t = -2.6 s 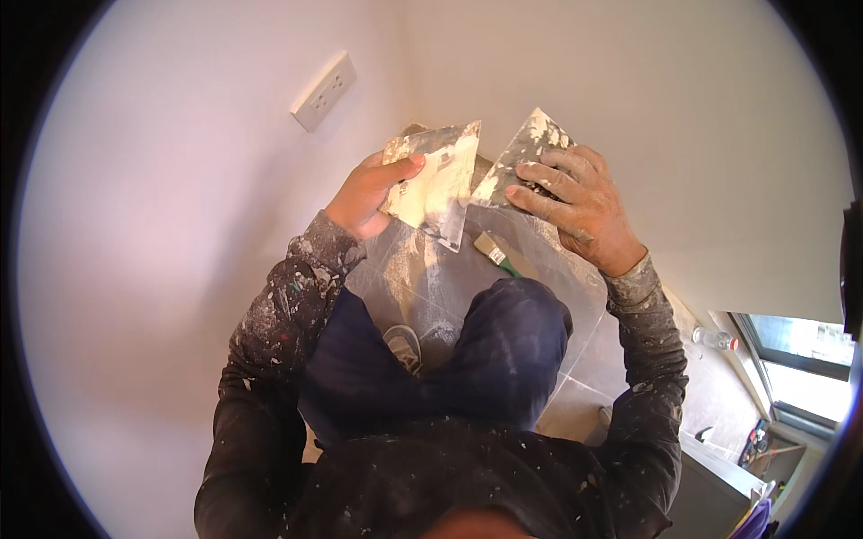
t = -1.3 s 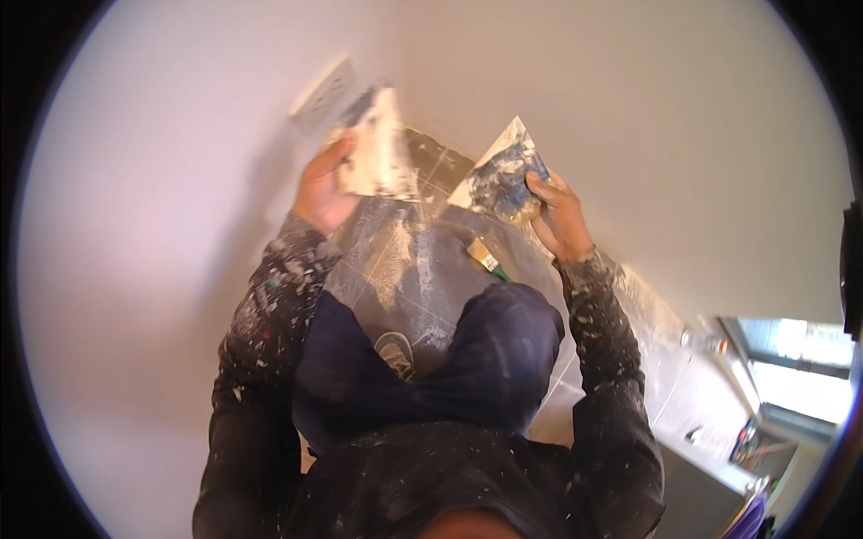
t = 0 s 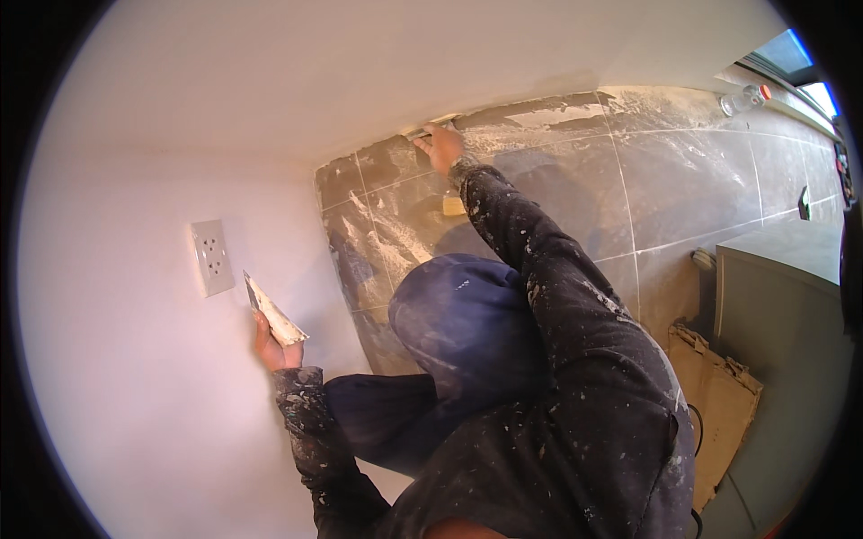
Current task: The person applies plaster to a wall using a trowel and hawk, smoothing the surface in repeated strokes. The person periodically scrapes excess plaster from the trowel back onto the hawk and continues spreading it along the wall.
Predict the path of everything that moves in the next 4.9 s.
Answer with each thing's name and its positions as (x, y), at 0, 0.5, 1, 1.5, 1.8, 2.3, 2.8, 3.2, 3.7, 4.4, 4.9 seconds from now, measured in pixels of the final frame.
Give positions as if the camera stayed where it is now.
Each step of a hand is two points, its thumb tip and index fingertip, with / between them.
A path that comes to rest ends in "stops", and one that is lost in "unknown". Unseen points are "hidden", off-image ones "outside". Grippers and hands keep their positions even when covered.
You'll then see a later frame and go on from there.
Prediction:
plaster-stained putty knife with blue grip: (431, 129) (431, 137) (432, 119) (435, 132) (447, 120) (378, 158) (451, 122) (448, 116) (442, 131) (404, 136) (478, 118)
right hand: (425, 130)/(432, 121) (432, 141)/(449, 133) (416, 114)/(438, 113) (432, 138)/(450, 129) (442, 113)/(462, 113) (384, 171)/(400, 143) (453, 121)/(469, 116) (425, 127)/(436, 104) (431, 141)/(439, 115) (406, 144)/(412, 124) (481, 111)/(479, 109)

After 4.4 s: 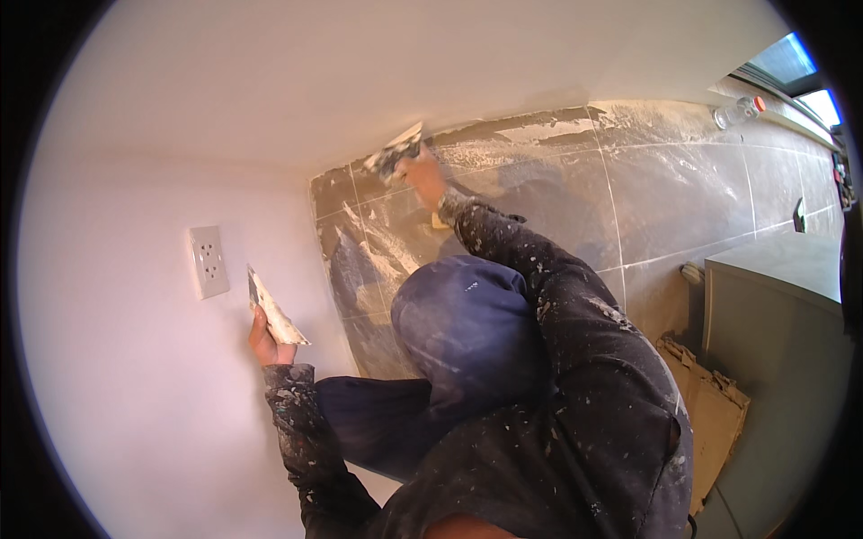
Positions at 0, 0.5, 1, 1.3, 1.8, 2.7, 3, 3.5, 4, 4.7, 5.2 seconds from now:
wide metal scraper loaded with plaster: (274, 313) (274, 312) (274, 313) (273, 315) (275, 315) (280, 318) (280, 320) (281, 317) (276, 284) (311, 231) (302, 242)
plaster-stained putty knife with blue grip: (396, 154) (469, 136) (406, 136) (474, 142) (424, 130) (429, 156) (438, 143) (383, 166) (414, 161) (286, 219) (283, 244)
left hand: (253, 308)/(262, 302) (253, 308)/(262, 300) (255, 308)/(264, 301) (254, 311)/(263, 303) (253, 311)/(262, 302) (260, 319)/(268, 300) (260, 316)/(268, 303) (261, 312)/(269, 301) (257, 284)/(267, 267) (281, 234)/(298, 215) (290, 255)/(297, 230)
right hand: (398, 162)/(405, 141) (473, 129)/(471, 127) (404, 151)/(406, 143) (475, 143)/(478, 136) (417, 128)/(417, 123) (430, 159)/(426, 158) (434, 145)/(436, 137) (379, 167)/(387, 159) (425, 155)/(433, 131) (338, 209)/(298, 245) (347, 230)/(289, 277)

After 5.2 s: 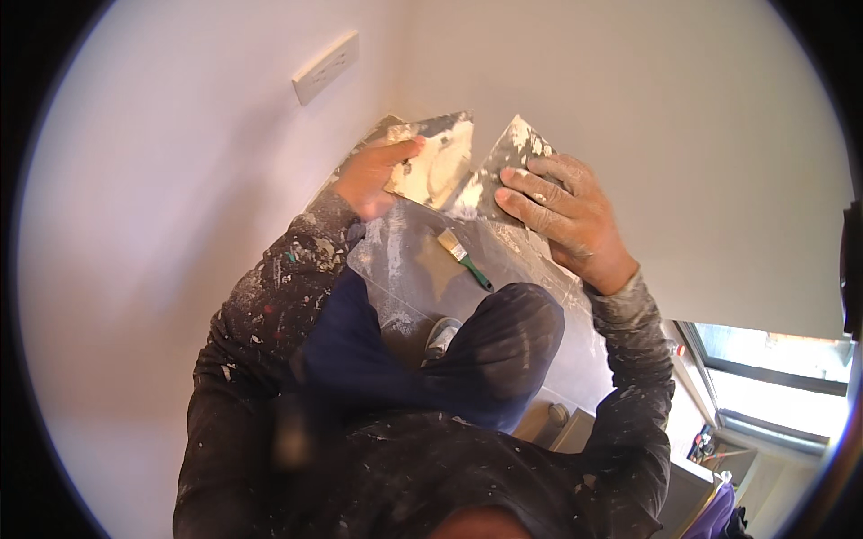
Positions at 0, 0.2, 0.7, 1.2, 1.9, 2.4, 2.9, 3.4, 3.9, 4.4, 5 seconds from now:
wide metal scraper loaded with plaster: (434, 162) (433, 164) (438, 181) (349, 156) (304, 164) (306, 163) (309, 162) (312, 164) (310, 162) (315, 163) (323, 166)
plaster-stained putty knife with blue grip: (506, 171) (483, 167) (496, 178) (498, 218) (475, 164) (485, 170) (491, 166) (495, 200) (484, 190) (493, 168) (509, 198)
left hand: (423, 159)/(434, 150) (413, 145)/(433, 145) (429, 157)/(440, 157) (335, 142)/(350, 139) (295, 152)/(306, 150) (297, 148)/(308, 146) (300, 148)/(311, 146) (303, 148)/(313, 144) (299, 149)/(311, 145) (304, 149)/(316, 145) (313, 150)/(325, 146)
right hand: (542, 214)/(504, 194) (508, 213)/(474, 189) (527, 221)/(490, 210) (503, 229)/(500, 220) (447, 169)/(448, 170) (473, 165)/(466, 163) (504, 171)/(499, 155) (494, 198)/(490, 195) (481, 192)/(485, 190) (484, 172)/(499, 174) (511, 203)/(517, 200)

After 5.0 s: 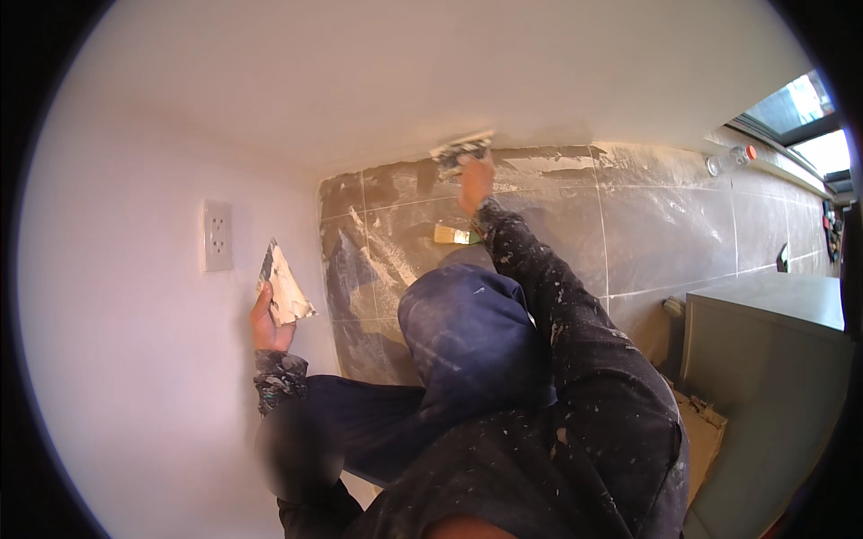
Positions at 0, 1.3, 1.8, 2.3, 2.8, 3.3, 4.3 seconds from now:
plaster-stained putty knife with blue grip: (464, 152) (498, 134) (503, 135) (422, 146) (557, 135) (448, 174) (431, 144)
right hand: (468, 156)/(474, 147) (485, 145)/(488, 136) (492, 143)/(493, 140) (435, 153)/(427, 149) (565, 141)/(559, 135) (452, 175)/(449, 171) (418, 152)/(421, 148)

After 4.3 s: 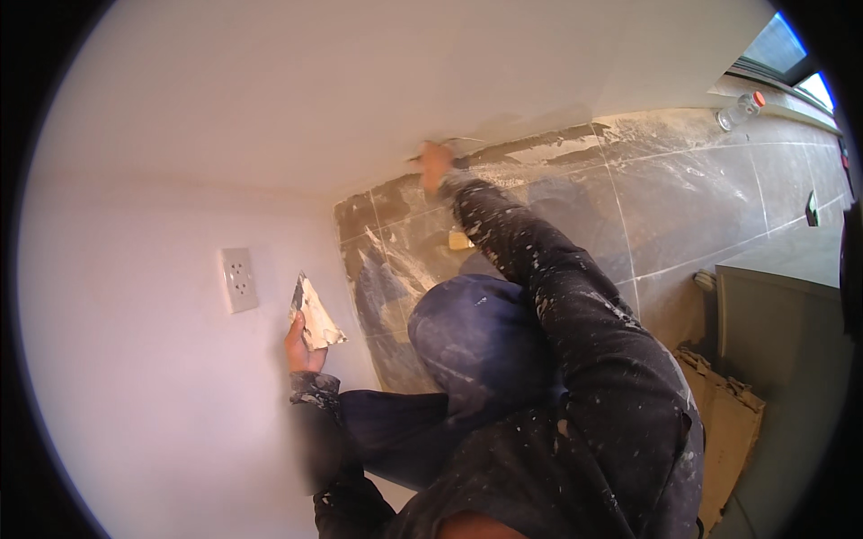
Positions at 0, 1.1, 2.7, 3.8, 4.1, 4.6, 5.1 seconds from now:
plaster-stained putty knife with blue grip: (431, 152) (508, 164) (422, 156) (449, 161) (556, 140) (459, 161) (489, 145)
right hand: (420, 163)/(423, 158) (522, 176)/(520, 166) (413, 165)/(421, 156) (444, 166)/(447, 159) (534, 154)/(542, 153) (463, 168)/(463, 162) (496, 158)/(495, 149)

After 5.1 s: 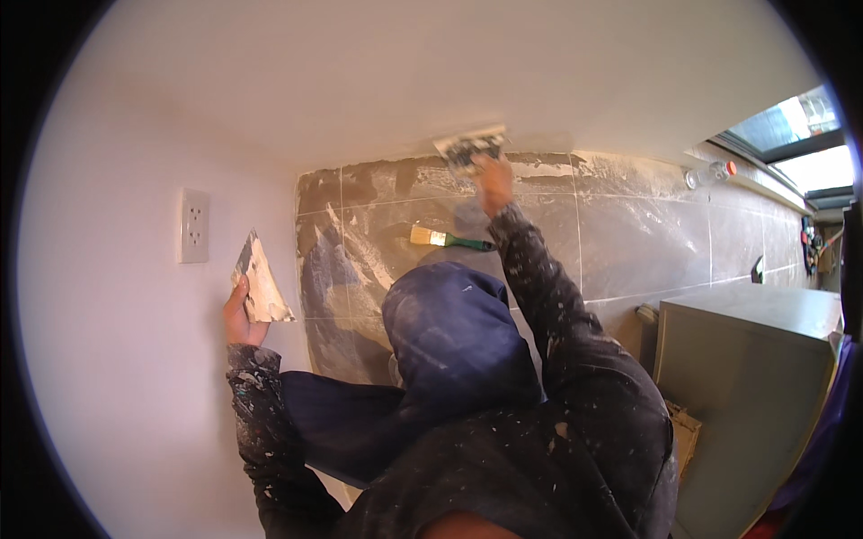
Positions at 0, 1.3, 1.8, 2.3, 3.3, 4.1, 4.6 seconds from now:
wide metal scraper loaded with plaster: (262, 283) (262, 284) (264, 285) (262, 285) (271, 262) (235, 291) (256, 333)
plaster-stained putty knife with blue grip: (472, 150) (472, 175) (484, 169) (419, 143) (280, 220) (401, 153) (394, 178)
left hand: (241, 278)/(253, 264) (242, 279)/(253, 264) (242, 279)/(253, 265) (242, 282)/(252, 265) (235, 257)/(256, 241) (204, 300)/(215, 278) (233, 333)/(242, 316)
right hand: (476, 163)/(477, 154) (464, 177)/(480, 167) (484, 164)/(481, 158) (387, 162)/(403, 147) (332, 212)/(280, 235) (418, 167)/(404, 158) (403, 179)/(395, 175)

